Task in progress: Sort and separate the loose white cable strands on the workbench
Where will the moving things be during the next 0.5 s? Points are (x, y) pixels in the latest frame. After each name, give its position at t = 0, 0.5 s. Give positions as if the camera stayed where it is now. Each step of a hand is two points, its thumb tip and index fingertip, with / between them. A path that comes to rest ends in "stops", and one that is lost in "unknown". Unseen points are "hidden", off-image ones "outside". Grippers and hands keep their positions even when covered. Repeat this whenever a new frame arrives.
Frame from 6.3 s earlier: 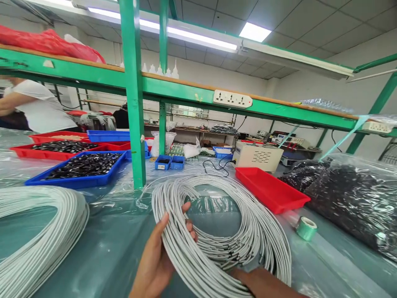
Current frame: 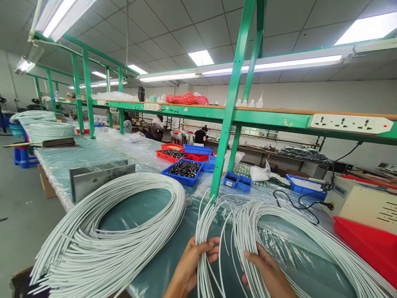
small bundle of white cables: (202, 252) (214, 260)
large coiled bundle of white cables: (267, 240) (291, 252)
left hand: (214, 244)/(212, 237) (215, 231)/(212, 233)
right hand: (242, 247)/(244, 243) (269, 230)/(268, 222)

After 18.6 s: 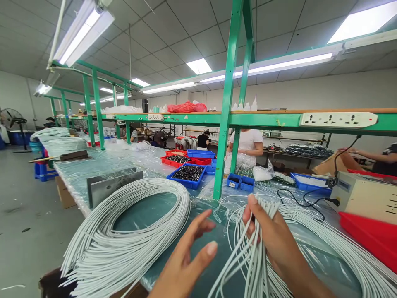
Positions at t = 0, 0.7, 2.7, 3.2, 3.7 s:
small bundle of white cables: (256, 252) (262, 250) hidden (231, 267) (212, 258)
left hand: (215, 244)/(210, 216) (292, 217)/(288, 232) unknown
right hand: (248, 196)/(245, 221) (257, 175)/(246, 156) unknown

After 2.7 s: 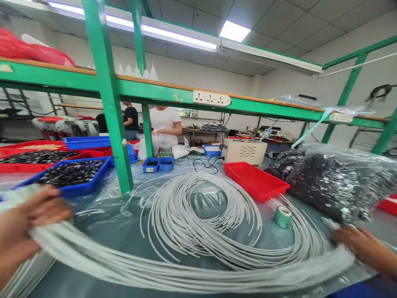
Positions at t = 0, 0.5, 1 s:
small bundle of white cables: hidden (108, 293) outside

